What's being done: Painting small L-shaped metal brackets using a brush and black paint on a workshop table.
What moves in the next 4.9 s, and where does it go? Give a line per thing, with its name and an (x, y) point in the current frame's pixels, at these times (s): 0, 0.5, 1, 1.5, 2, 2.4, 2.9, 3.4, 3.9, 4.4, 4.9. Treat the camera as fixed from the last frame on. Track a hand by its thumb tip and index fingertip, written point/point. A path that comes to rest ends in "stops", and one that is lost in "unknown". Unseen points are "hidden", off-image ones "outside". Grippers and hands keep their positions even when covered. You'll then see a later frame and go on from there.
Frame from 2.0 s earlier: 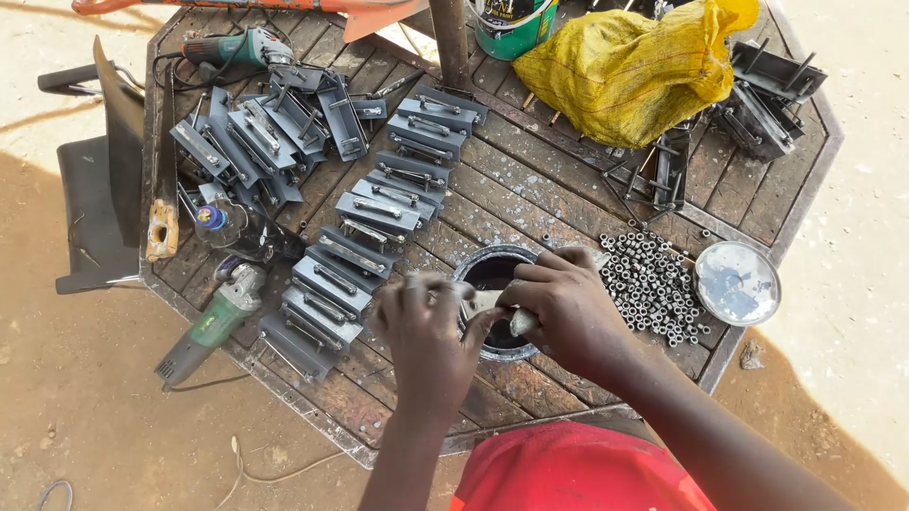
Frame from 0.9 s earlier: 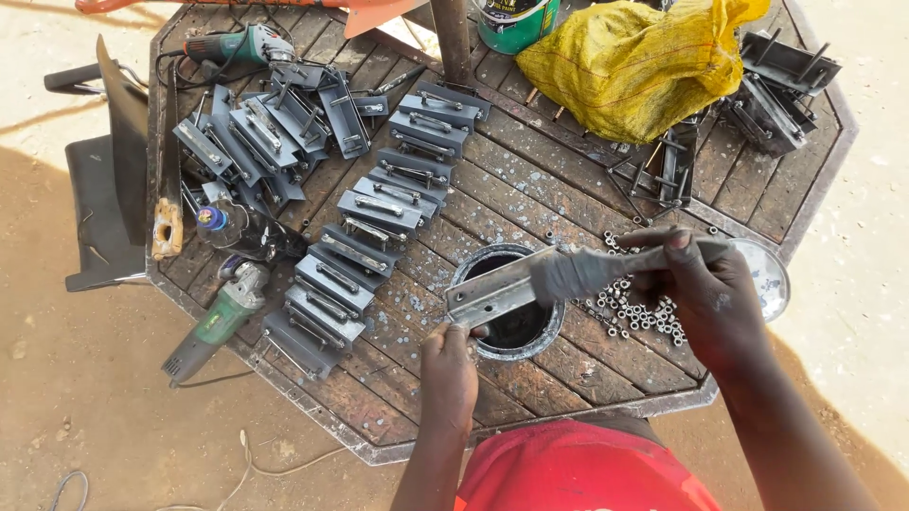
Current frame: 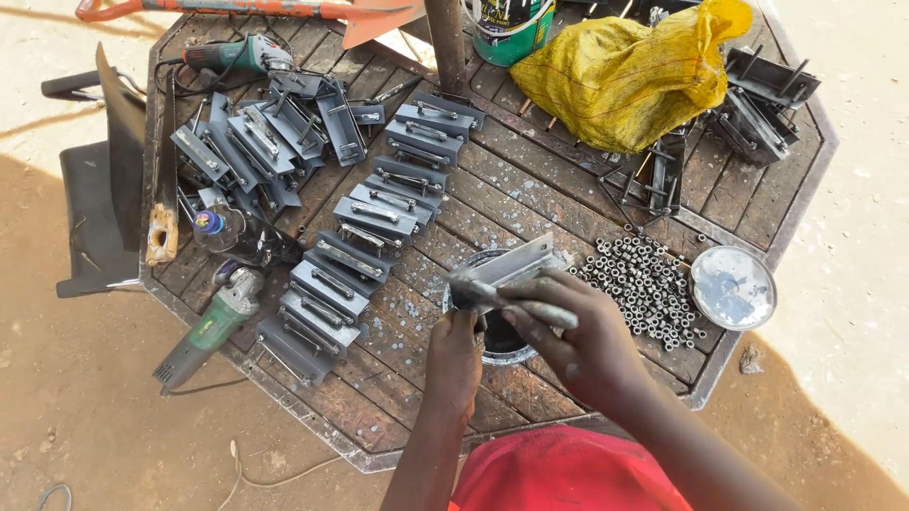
paint-covered paintbrush: (511, 304) (601, 241) (585, 247) (630, 232) (624, 273) (581, 284) (561, 305) (575, 279) (604, 268) (600, 254) (582, 289)
L-shaped metal bracket with holes: (504, 270) (497, 284) (492, 281) (486, 271) (480, 279) (501, 288) (486, 289) (491, 285) (498, 293) (502, 290) (491, 277)
left hand: (470, 307)/(479, 329) (454, 320)/(459, 336) (451, 314)/(455, 330) (431, 314)/(449, 326) (432, 312)/(445, 338) (455, 318)/(475, 318) (444, 322)/(456, 344) (450, 317)/(463, 340) (453, 328)/(471, 341) (457, 319)/(472, 343) (456, 310)/(472, 334)
right hand: (510, 313)/(500, 298) (613, 246)/(602, 234) (601, 247)/(585, 240) (647, 237)/(633, 225) (642, 272)/(618, 276) (592, 302)/(564, 283) (585, 329)/(546, 312) (589, 291)/(567, 282) (625, 250)/(618, 270) (634, 251)/(606, 240) (600, 308)/(578, 306)

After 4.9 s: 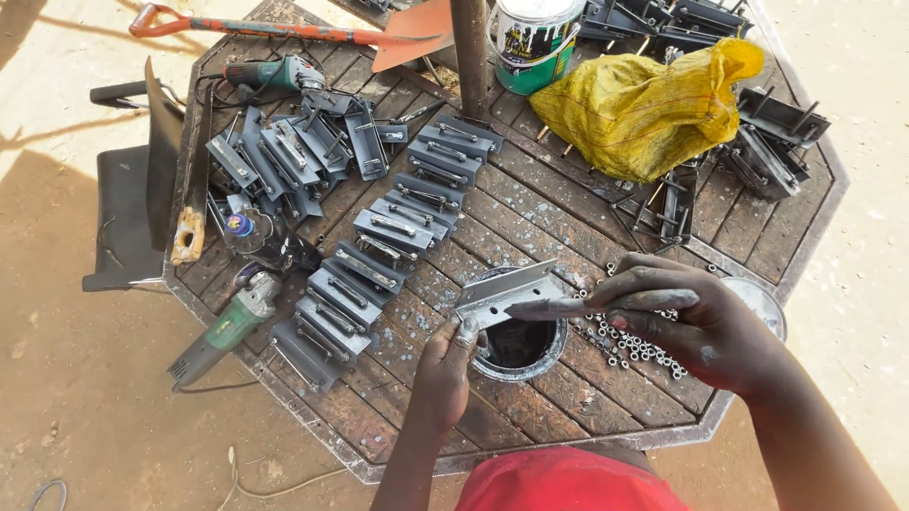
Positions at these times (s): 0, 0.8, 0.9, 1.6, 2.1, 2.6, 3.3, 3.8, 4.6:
paint-covered paintbrush: (599, 304) (582, 277) (595, 271) (567, 294) (633, 277) (560, 293) (672, 270) (630, 289) (603, 292)
L-shaped metal bracket with holes: (508, 292) (523, 310) (518, 308) (527, 315) (517, 307) (524, 314) (531, 323) (534, 343) (466, 294)
left hand: (473, 322)/(487, 346) (487, 331)/(496, 352) (486, 334)/(494, 349) (475, 339)/(486, 330) (454, 343)/(466, 331) (478, 334)/(484, 354) (489, 358)/(486, 355) (471, 375)/(480, 352) (466, 357)/(456, 372)
right hand: (616, 323)/(594, 320) (583, 288)/(571, 287) (608, 277)/(595, 282) (583, 270)/(579, 292) (652, 260)/(647, 278) (579, 297)/(561, 298) (702, 252)/(685, 269) (649, 266)/(643, 279) (628, 310)/(613, 294)

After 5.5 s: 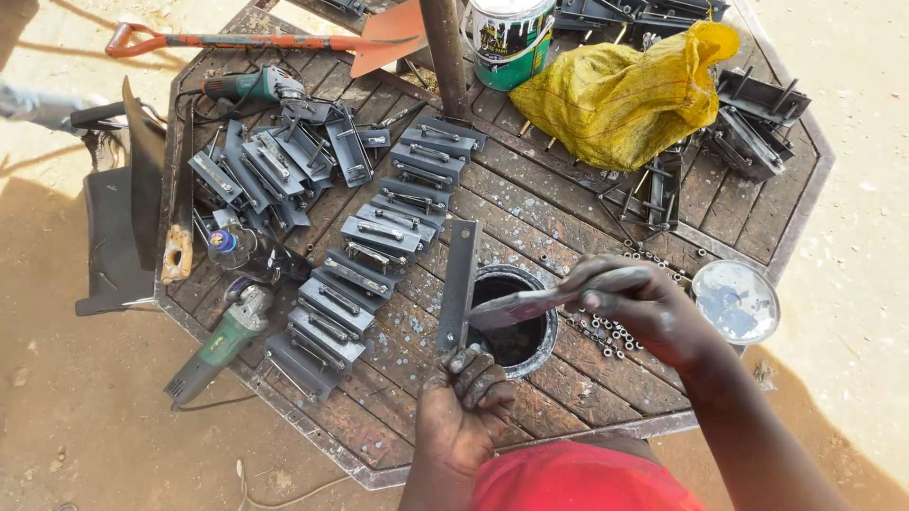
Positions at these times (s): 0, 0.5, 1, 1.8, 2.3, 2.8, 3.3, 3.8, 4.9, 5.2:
paint-covered paintbrush: (557, 295) (613, 228) (557, 228) (534, 305) (523, 297) (521, 296) (529, 291) stops
L-shaped metal bracket with holes: (459, 285) (446, 286) (453, 283) (451, 322) (469, 329) (464, 333) (466, 358) (510, 385) (600, 314) (616, 311)
left hand: (467, 356)/(452, 374) (456, 360)/(443, 376) (464, 362)/(453, 385) (424, 368)/(447, 384) (450, 363)/(470, 384) (451, 362)/(477, 378) (443, 352)/(450, 380) (476, 366)/(479, 348) (533, 321)/(543, 334) (553, 314)/(561, 318)
right hand: (583, 303)/(570, 301) (636, 236)/(622, 222) (578, 239)/(571, 238) (553, 350)/(532, 322) (482, 367)/(478, 340) (462, 372)/(462, 364) (472, 352)/(474, 345) (491, 368)/(498, 367) (646, 245)/(645, 224) (670, 229)/(672, 239)

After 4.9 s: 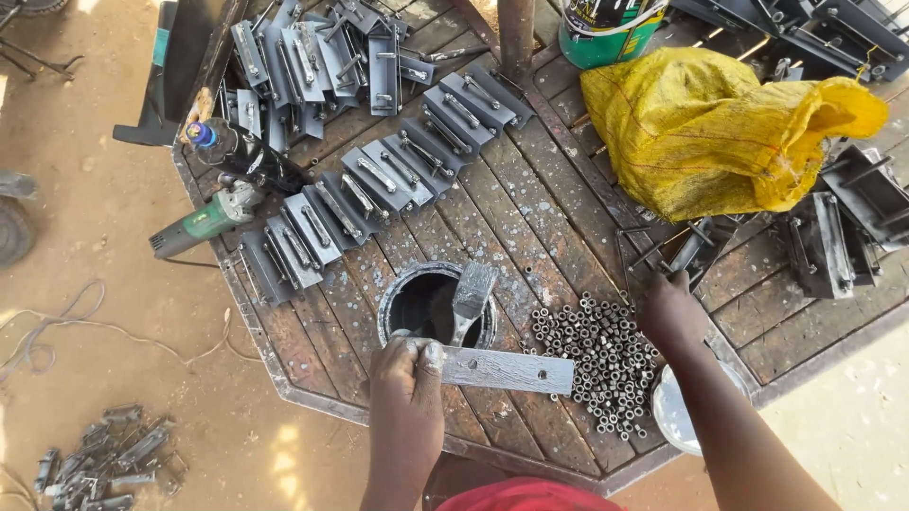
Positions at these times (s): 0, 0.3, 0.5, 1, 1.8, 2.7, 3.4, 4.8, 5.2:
L-shaped metal bracket with holes: (503, 369) (527, 372) (535, 371) (555, 373) (548, 378) (548, 376) (565, 415) (572, 363) (563, 373)
square metal U-bolt: (650, 264) (654, 265) (650, 291) (621, 369) (580, 384) (566, 380) (578, 422) (564, 407) (549, 410)
left hand: (429, 347)/(441, 361) (459, 346)/(471, 352) (473, 344)/(479, 359) (494, 350)/(503, 352) (496, 351)/(501, 366) (493, 348)/(502, 359) (528, 380)/(532, 383) (573, 385)/(587, 397) (567, 384)/(564, 402)
right hand: (636, 302)/(649, 279) (666, 299)/(665, 310) (683, 313)/(676, 309) (670, 394)/(654, 385) (627, 406)/(618, 409) (624, 404)/(613, 404) (597, 415)/(595, 391) (572, 390)/(573, 389) (563, 415)/(563, 403)

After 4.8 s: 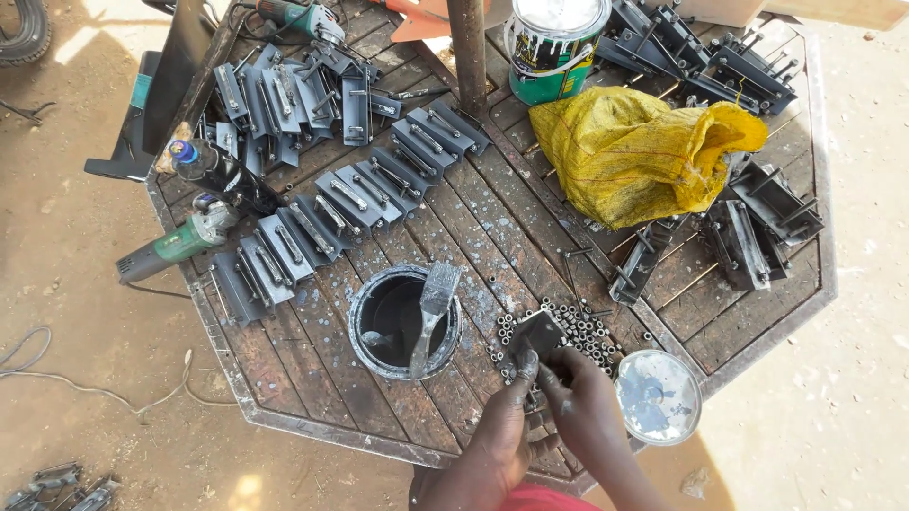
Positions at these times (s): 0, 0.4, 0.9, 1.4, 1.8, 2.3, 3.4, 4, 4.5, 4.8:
paint-covered paintbrush: (432, 317) (432, 317) (432, 317) (432, 317) (439, 313) (435, 336) (434, 358) (435, 359) (447, 346) (399, 357)
L-shaped metal bracket with holes: (533, 345) (525, 354) (508, 349) (348, 356) (313, 337) (323, 286) (332, 298) (333, 302) (318, 321) (338, 349)
square metal U-bolt: (528, 386) (515, 390) (476, 347) (354, 344) (321, 334) (327, 289) (340, 297) (339, 300) (321, 327) hidden
left hand: (534, 358)/(548, 377) (528, 360)/(528, 383) (507, 376)/(493, 396) (369, 393)/(299, 367) (326, 391)/(254, 338) (325, 340)/(272, 297) (334, 344)/(278, 302) (334, 347)/(278, 299) (327, 338)/(277, 342) (342, 353)/(291, 357)
right hand: (534, 371)/(536, 372) (527, 394)/(527, 384) (509, 426)/(506, 419) (464, 367)/(439, 340) (436, 360)/(419, 337) (461, 351)/(459, 337) (459, 353)/(450, 348) (455, 351)/(446, 360) (447, 360)/(453, 350) (388, 393)/(391, 372)

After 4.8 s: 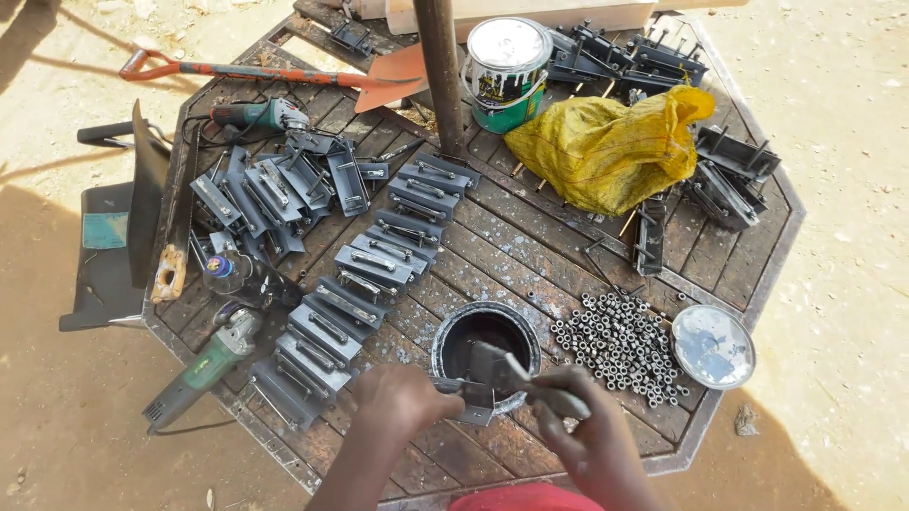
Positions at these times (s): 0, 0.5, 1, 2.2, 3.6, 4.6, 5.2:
paint-covered paintbrush: (525, 382) (542, 394) (539, 417) (619, 379) (527, 359) (539, 449) (526, 430)
L-shaped metal bracket with holes: (462, 397) (473, 401) (470, 406) (451, 393) (454, 403) (444, 375) (435, 368)
square metal U-bolt: hidden hidden hidden (418, 423) (426, 430) (416, 401) (410, 400)
left hand: (465, 400)/(422, 421) (477, 398)/(424, 415) (490, 400)/(424, 411) (404, 363)/(450, 426) (394, 388)/(465, 440) (386, 359)/(451, 418) (373, 358)/(444, 412)
right hand: (537, 417)/(532, 396) (549, 426)/(549, 407) (558, 451)/(544, 433) (643, 389)/(637, 377) (549, 371)/(537, 358) (553, 468)/(528, 458) (568, 492)/(526, 447)

